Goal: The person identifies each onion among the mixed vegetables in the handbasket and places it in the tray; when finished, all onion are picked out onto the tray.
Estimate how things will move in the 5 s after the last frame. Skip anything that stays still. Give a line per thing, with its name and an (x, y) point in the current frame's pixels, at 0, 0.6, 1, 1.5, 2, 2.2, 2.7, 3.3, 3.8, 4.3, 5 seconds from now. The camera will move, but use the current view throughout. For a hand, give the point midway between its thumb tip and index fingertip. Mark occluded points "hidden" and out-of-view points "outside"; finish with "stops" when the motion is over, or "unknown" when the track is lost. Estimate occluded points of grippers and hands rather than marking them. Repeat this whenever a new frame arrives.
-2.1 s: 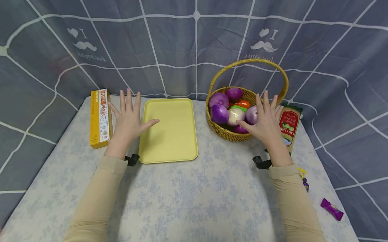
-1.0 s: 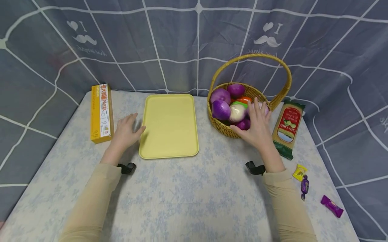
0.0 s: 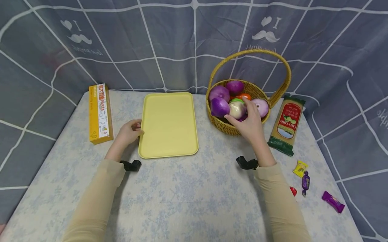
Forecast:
yellow tray: (169, 126) (171, 124) (174, 124) (177, 125) (179, 127) stops
dark violet onion: (220, 107) (220, 107) (220, 106) (220, 107) (220, 107) (221, 106) (207, 103) (180, 114) (173, 112) stops
left hand: (139, 125) (143, 124) (146, 123) (148, 124) (150, 126) stops
right hand: (232, 106) (225, 105) (220, 106) (219, 106) (221, 106) (222, 106) (208, 105) (181, 112) (175, 110) (175, 109) (184, 111)

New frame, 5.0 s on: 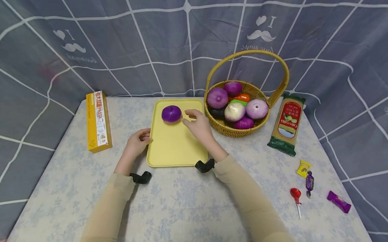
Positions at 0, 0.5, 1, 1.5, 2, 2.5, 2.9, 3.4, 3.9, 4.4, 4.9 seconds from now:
white onion: (235, 112) (235, 112) (235, 112) (235, 112) (234, 111) (234, 111) (233, 107) (213, 110) (184, 123) (173, 130) (169, 133)
right hand: (182, 115) (221, 111) (241, 107) (235, 109) (232, 110) (232, 110) (232, 106) (213, 109) (184, 122) (172, 128) (167, 131)

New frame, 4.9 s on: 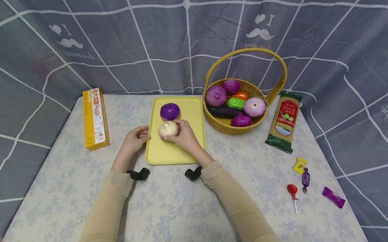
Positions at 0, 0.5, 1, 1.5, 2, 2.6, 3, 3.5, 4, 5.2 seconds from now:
mauve onion: (216, 95) (216, 95) (216, 95) (216, 95) (216, 95) (216, 95) (216, 96) (215, 96) (218, 97) (189, 113)
right hand: (166, 129) (166, 129) (172, 127) (196, 112) (221, 101) (223, 95) (220, 93) (217, 93) (219, 94) (189, 109)

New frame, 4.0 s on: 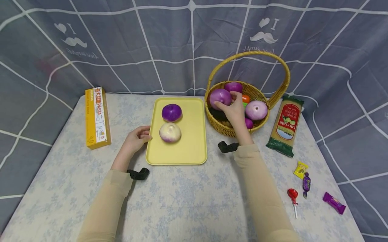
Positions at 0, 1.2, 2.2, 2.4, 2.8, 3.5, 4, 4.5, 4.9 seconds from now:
mauve onion: (220, 99) (191, 114) stops
right hand: (221, 96) (191, 111) (189, 111) (189, 112) (200, 110) (250, 104) (263, 104) (259, 106) (255, 107)

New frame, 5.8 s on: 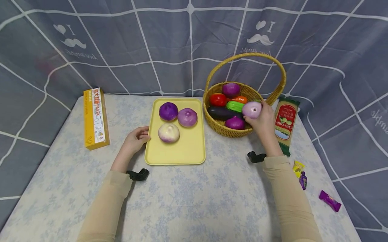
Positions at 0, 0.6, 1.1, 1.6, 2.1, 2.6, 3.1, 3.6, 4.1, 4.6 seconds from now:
pale lilac onion: (252, 111) (246, 105) (215, 115) (193, 126) (189, 130) (188, 128) stops
right hand: (253, 107) (247, 104) (216, 114) (193, 125) (188, 128) (186, 126) (187, 125) (194, 117) (221, 106) (233, 109)

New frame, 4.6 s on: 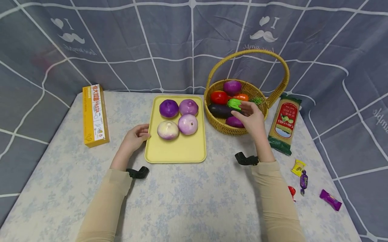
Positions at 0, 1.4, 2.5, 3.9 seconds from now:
magenta onion: (234, 122) (235, 119) (231, 112) (175, 148)
right hand: (235, 107) (233, 117) (230, 109) (171, 149)

